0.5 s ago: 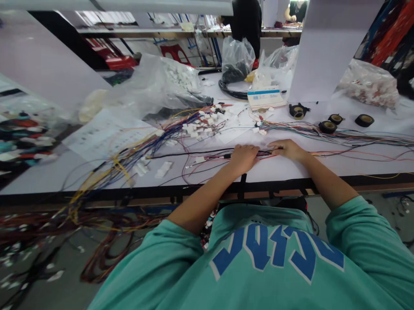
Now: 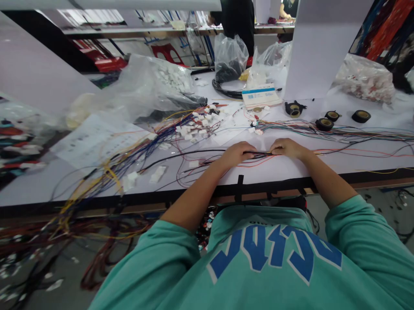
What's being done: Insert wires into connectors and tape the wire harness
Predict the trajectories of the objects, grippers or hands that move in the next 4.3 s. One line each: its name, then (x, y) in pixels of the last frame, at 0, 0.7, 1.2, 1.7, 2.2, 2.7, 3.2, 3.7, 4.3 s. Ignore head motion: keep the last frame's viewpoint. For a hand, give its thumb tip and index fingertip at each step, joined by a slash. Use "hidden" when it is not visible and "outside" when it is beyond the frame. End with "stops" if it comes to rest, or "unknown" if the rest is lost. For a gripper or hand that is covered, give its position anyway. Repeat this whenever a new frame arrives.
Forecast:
black-sleeved wire harness: (249, 154) (256, 156) (256, 157) (256, 156) (257, 157) (257, 157) (255, 159) (254, 158) (247, 157)
wire with white connector: hidden hidden hidden hidden hidden (259, 132) (259, 132) (258, 130) (250, 133)
left hand: (254, 157)/(257, 153) (261, 161)/(264, 161) (258, 158)/(263, 159) (259, 158)/(262, 160) (260, 157)/(267, 157) (261, 158)/(268, 158) (260, 160)/(268, 159) (261, 156)/(263, 152) (255, 140)/(248, 133)
right hand: (271, 153)/(268, 155) (281, 151)/(278, 152) (283, 149)/(280, 151) (287, 151)/(283, 153) (302, 145)/(298, 142) (327, 139)/(326, 141) (268, 130)/(266, 131) (261, 133)/(256, 130) (259, 133)/(252, 131)

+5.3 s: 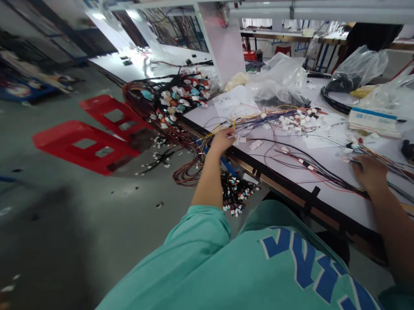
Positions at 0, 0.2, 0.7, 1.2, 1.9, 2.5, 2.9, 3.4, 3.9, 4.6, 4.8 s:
wire with white connector: (240, 139) (242, 139) (246, 132) (247, 134) stops
black connector with thin wires: hidden hidden hidden hidden hidden (350, 151) (350, 151) (354, 144) (354, 148) (359, 148) (375, 146)
left hand: (234, 139)/(236, 133) (242, 142)/(243, 136) (247, 133)/(244, 129) (279, 132)/(278, 127) (286, 151)/(285, 152) (323, 146)/(323, 146) (338, 162)/(332, 160) (346, 150)/(346, 142) (352, 149)/(354, 147) (363, 147)/(371, 149) (377, 140)/(391, 146)
right hand: (353, 163)/(349, 160) (353, 163)/(348, 161) (352, 164)/(345, 161) (360, 166)/(356, 166) (361, 167)/(356, 163) (373, 167)/(365, 166) (383, 162)/(375, 161) (393, 160)/(389, 160) (404, 157)/(398, 156) (394, 162)/(388, 157) (411, 163)/(405, 155)

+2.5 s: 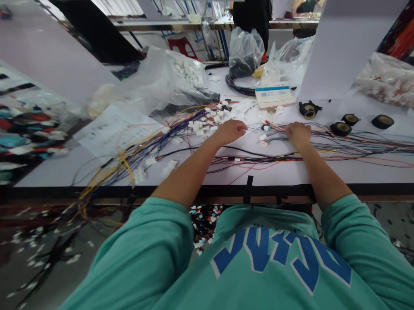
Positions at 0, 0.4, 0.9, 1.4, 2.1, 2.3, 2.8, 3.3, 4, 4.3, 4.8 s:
black connector with thin wires: (266, 127) (266, 127) (266, 119) (267, 123) (268, 122) (276, 116) (348, 74) (349, 78) (304, 98) (293, 110) (291, 116)
left hand: (243, 132)/(246, 132) (264, 140)/(260, 140) (266, 127)/(264, 119) (268, 124)/(269, 122) (271, 119)/(276, 119) (275, 109)/(285, 111) (306, 117)/(306, 120) (298, 135)/(299, 138) (295, 120)/(297, 119) (289, 116)/(291, 115) (290, 122)/(290, 125)
right hand: (289, 131)/(286, 133) (293, 125)/(289, 126) (297, 120)/(294, 122) (303, 114)/(300, 115) (299, 121)/(295, 119) (307, 117)/(303, 113) (328, 105)/(323, 111) (326, 108)/(324, 113) (303, 120)/(308, 127) (299, 124)/(305, 131) (309, 120)/(306, 126)

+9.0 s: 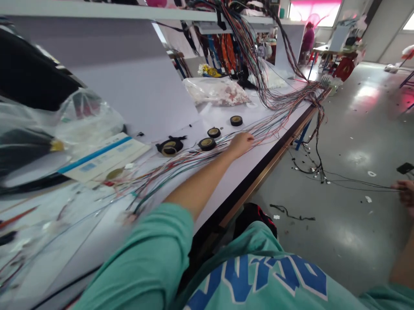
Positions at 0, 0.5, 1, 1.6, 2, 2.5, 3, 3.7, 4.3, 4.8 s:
black connector with thin wires: hidden (314, 142) (280, 133) (280, 134) (279, 134) (280, 133) (281, 133) (382, 118) (368, 126) (346, 138)
left hand: (250, 142)/(254, 140) (273, 137)/(276, 135) (274, 137)/(274, 136) (274, 133)/(275, 130) (274, 133)/(275, 130) (272, 130)/(273, 132) (271, 132)/(273, 132) (253, 145)/(253, 135) (228, 139)/(230, 139) (244, 145)/(250, 140)

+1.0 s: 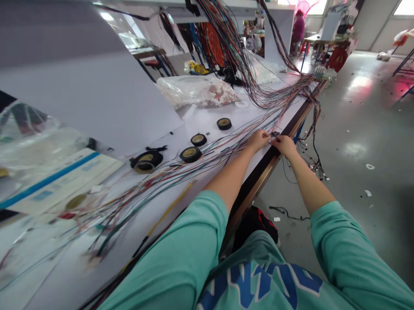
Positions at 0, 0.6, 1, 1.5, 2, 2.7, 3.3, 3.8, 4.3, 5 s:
black connector with thin wires: (275, 134) (274, 135) (274, 135) (274, 135) (276, 135) (394, 115) (385, 131) (367, 160) (79, 300) outside
left hand: (268, 138)/(269, 138) (268, 135)/(269, 131) (267, 135)/(269, 130) (266, 132)/(267, 134) (264, 134)/(267, 133) (245, 150)/(245, 138) (216, 146)/(219, 144) (232, 157)/(239, 148) (80, 288)/(106, 269) unknown
right hand: (272, 142)/(275, 145) (273, 143)/(273, 146) (273, 143)/(273, 146) (273, 143)/(275, 146) (282, 142)/(286, 143) (400, 134)/(407, 141) unknown

